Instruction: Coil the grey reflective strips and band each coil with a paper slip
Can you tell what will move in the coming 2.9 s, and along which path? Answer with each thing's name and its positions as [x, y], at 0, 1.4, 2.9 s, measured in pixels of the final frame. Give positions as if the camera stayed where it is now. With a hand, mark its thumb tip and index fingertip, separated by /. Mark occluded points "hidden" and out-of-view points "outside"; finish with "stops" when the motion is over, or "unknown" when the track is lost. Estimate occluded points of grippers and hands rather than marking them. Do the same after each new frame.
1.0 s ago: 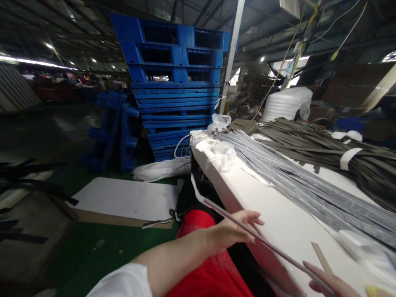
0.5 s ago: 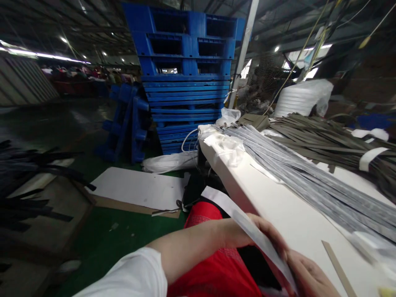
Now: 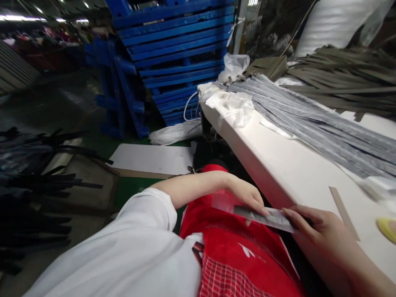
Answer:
left hand: [271, 222]/[260, 226] [272, 217]/[260, 221] [274, 210]/[260, 221]
right hand: [284, 212]/[284, 217] [269, 216]/[272, 200] [264, 212]/[263, 199]

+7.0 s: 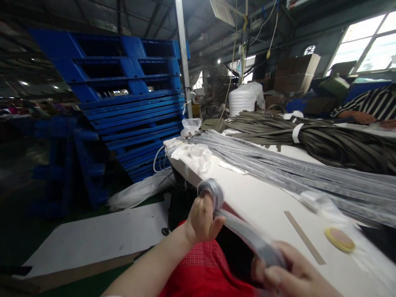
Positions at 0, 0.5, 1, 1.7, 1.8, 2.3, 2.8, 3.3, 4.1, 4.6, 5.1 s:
grey reflective strip in clear sleeve: [218, 205] [231, 219] [234, 207] [241, 249] [244, 255] outside outside outside stops
stack of brown paper slips: [304, 237] [304, 237] [304, 237] [304, 237] [304, 237] [304, 237] [298, 227] stops
left hand: [227, 222]/[222, 203] [217, 190]/[233, 219] [248, 223]/[239, 211] [232, 217]/[246, 250] [234, 221]/[247, 254] [251, 266]/[259, 277] stops
right hand: [259, 265]/[254, 272] [244, 234]/[242, 218] [249, 237]/[247, 253] [254, 242]/[241, 238] [252, 252]/[244, 249] [284, 240]/[284, 237] [304, 234]/[304, 236] [305, 233]/[307, 238] [304, 232]/[306, 237] [305, 233]/[307, 238] [301, 233]/[306, 238]

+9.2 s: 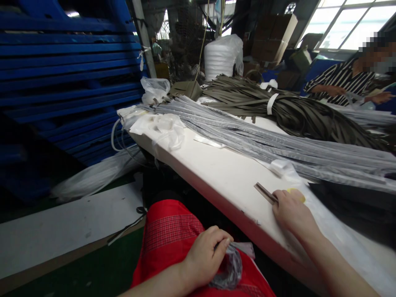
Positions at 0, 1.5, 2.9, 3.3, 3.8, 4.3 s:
stack of brown paper slips: [268, 195] [254, 204] [260, 215] stops
white and brown paper slip: hidden hidden [280, 198] [237, 271] [237, 266] [239, 258]
right hand: [278, 201]/[274, 199] [260, 211]/[259, 209] [285, 209]/[285, 212] [247, 281]/[260, 295] [240, 277]/[247, 289] [242, 260]/[240, 265]

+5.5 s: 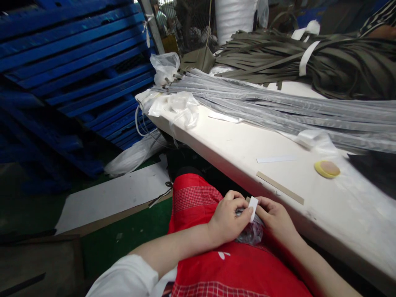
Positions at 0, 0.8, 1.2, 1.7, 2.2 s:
grey reflective strip in clear sleeve: [250, 228] [250, 227] [248, 230] [285, 223] [289, 228]
white and brown paper slip: [252, 208] [253, 220] [258, 224] [283, 217] [288, 224]
left hand: [252, 210]/[252, 216] [256, 219]/[249, 211] [265, 214]/[257, 213] [291, 213]/[278, 209] [298, 220]/[282, 214]
right hand: [248, 207]/[248, 207] [253, 213]/[252, 217] [267, 235]/[254, 214] outside outside

